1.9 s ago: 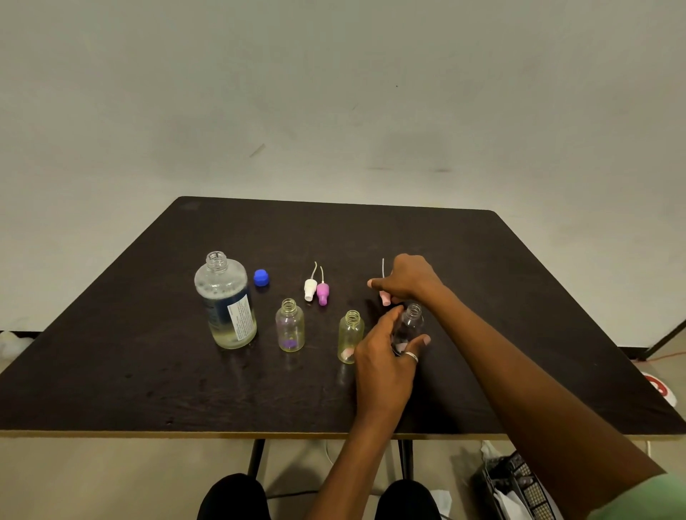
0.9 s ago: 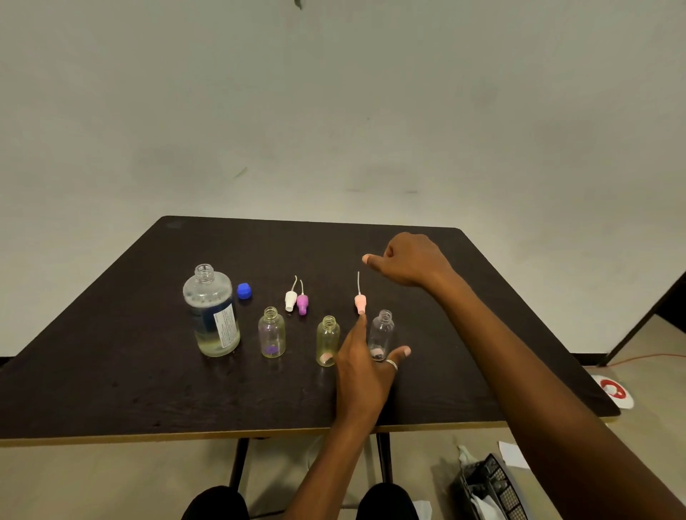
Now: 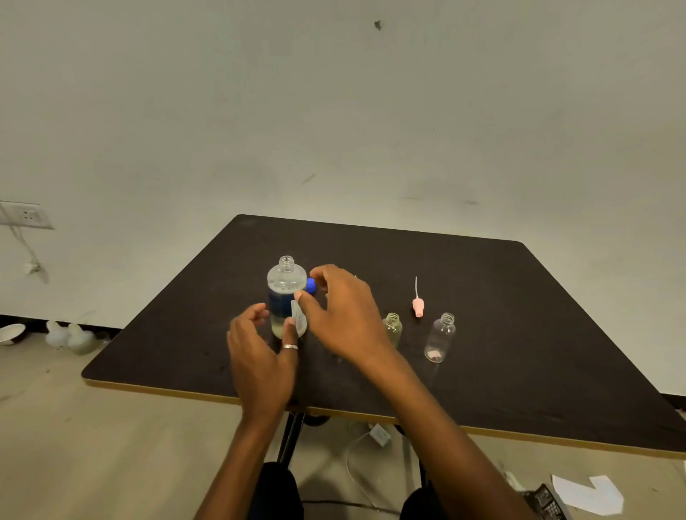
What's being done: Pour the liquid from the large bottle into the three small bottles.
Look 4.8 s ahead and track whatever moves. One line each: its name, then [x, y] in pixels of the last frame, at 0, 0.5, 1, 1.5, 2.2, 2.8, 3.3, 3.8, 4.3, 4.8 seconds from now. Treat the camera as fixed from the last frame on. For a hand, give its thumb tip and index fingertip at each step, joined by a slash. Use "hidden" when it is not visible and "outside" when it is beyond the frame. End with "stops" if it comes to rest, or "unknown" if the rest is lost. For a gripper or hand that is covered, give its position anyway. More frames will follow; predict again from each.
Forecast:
large clear bottle with blue label: [287, 298] [286, 298] [286, 284] [369, 257] [402, 290] [452, 346] [458, 355] [452, 350] stops
small clear bottle with purple mark: [340, 321] [340, 321] [340, 321] [340, 321] [336, 308] [378, 345] [384, 360] [384, 341] [388, 347] [385, 352]
left hand: [292, 322]/[261, 304] [287, 330]/[277, 297] [289, 318]/[272, 284] [349, 332]/[311, 285] [350, 323]/[334, 282] [395, 366]/[376, 305] [398, 382]/[378, 316] [396, 364]/[384, 300] [400, 368]/[388, 302] [396, 375]/[383, 309]
right hand: [295, 294]/[308, 277] [265, 304]/[309, 267] [265, 284]/[301, 258] [344, 255]/[383, 223] [379, 291]/[414, 247] [424, 358]/[455, 293] [431, 375]/[458, 306] [426, 374]/[453, 304] [431, 376]/[455, 300] [431, 378]/[451, 300]

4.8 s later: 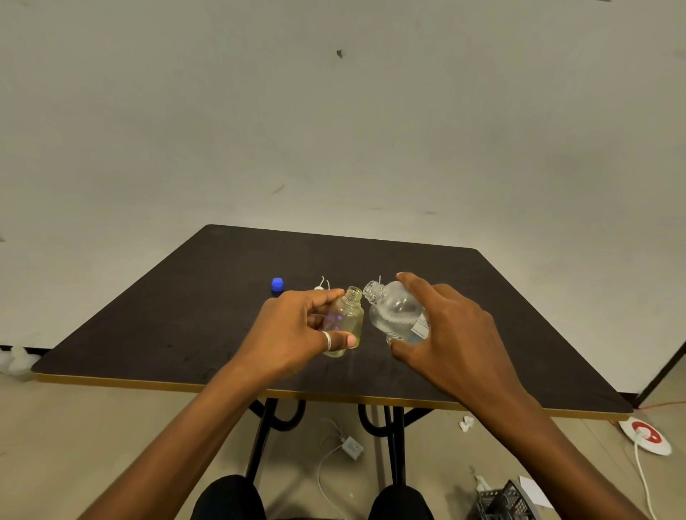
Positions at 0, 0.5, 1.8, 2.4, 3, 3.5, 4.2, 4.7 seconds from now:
small clear bottle with purple mark: [343, 321] [342, 323] [342, 330] [342, 330] stops
left hand: [353, 341]/[343, 285] [352, 342]/[343, 286] [350, 351]/[345, 294] [351, 353]/[345, 295] [351, 354]/[345, 300] stops
right hand: [385, 342]/[401, 271] [385, 342]/[398, 270] [396, 343]/[399, 271] stops

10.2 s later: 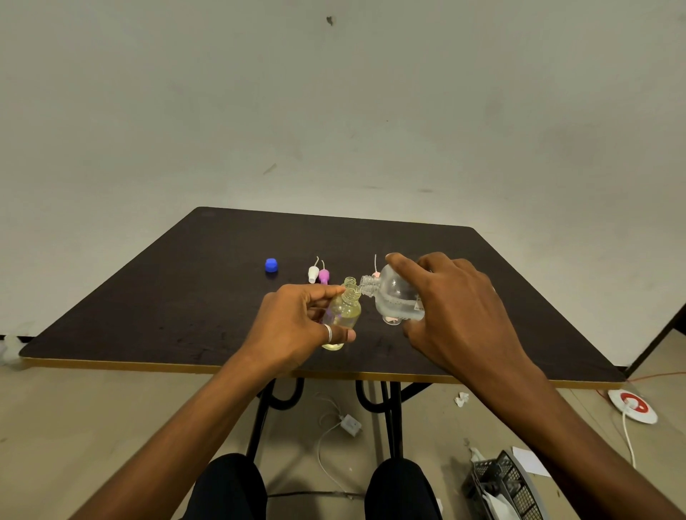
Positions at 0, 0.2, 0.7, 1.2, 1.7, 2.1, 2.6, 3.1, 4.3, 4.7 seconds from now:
large clear bottle with blue label: [405, 295] [405, 295] [405, 295] [404, 295] [406, 296] [401, 299] [400, 301] [422, 285] stops
small clear bottle with purple mark: [341, 318] [341, 319] [344, 321] [345, 321] [348, 322] [334, 307] [330, 288] [299, 270] [306, 276] [306, 276]
left hand: [353, 337]/[343, 286] [354, 338]/[343, 287] [359, 341]/[350, 291] [361, 343]/[352, 296] [363, 341]/[350, 295] [361, 335]/[347, 288] [353, 328]/[340, 283] [305, 296]/[290, 266] [302, 292]/[263, 257] [364, 276]/[333, 233]
right hand: [398, 317]/[393, 249] [400, 317]/[393, 250] [400, 317]/[393, 249] [401, 317]/[393, 249] [400, 315]/[392, 249] [387, 325]/[391, 253] [379, 310]/[397, 257] [401, 284]/[430, 245] stops

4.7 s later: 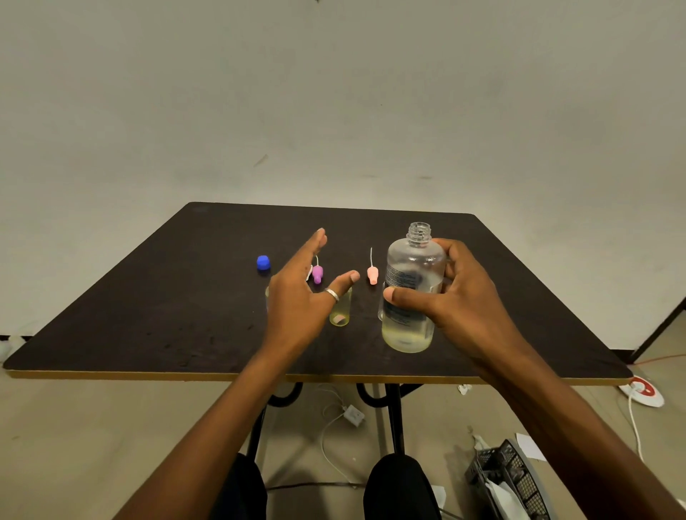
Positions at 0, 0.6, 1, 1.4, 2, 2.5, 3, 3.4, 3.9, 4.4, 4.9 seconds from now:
large clear bottle with blue label: [412, 289] [412, 292] [405, 295] [394, 297] [387, 295] [389, 294] [390, 297] [392, 297] [394, 296] stops
small yellow-tinted bottle: [341, 305] [341, 298] [334, 291] [324, 307] [325, 309] [325, 313] [326, 319] [326, 322] stops
left hand: [354, 277]/[320, 231] [354, 306]/[335, 284] [347, 299]/[329, 272] [339, 318]/[318, 272] [343, 321]/[322, 274] [343, 328]/[326, 280] [343, 331]/[329, 285] [341, 333]/[330, 288] [343, 335]/[333, 289] stops
right hand: [389, 291]/[419, 244] [389, 294]/[417, 247] [381, 298]/[409, 246] [366, 315]/[389, 245] [370, 325]/[380, 242] [377, 323]/[381, 244] [379, 319]/[379, 247] [382, 322]/[379, 250] [388, 322]/[379, 250] stops

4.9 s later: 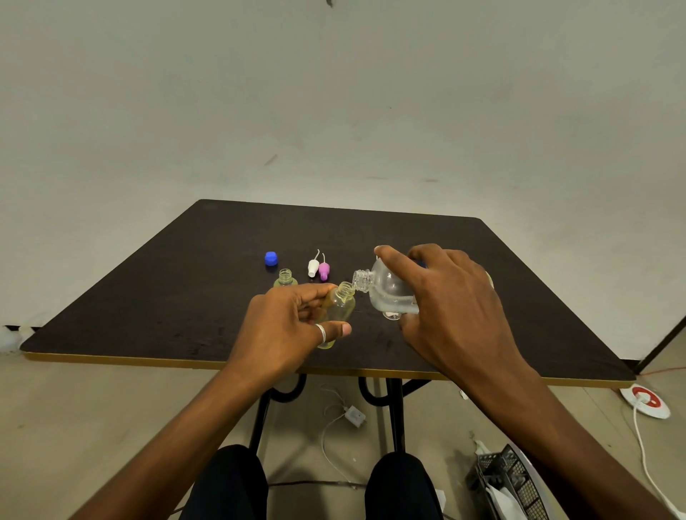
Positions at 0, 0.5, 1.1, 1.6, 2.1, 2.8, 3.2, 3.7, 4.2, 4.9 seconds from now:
left hand: [350, 328]/[344, 283] [350, 331]/[347, 287] [351, 331]/[347, 290] [349, 332]/[346, 291] [349, 332]/[346, 291] [349, 334]/[346, 293] [351, 334]/[349, 296] [349, 336]/[346, 295] stops

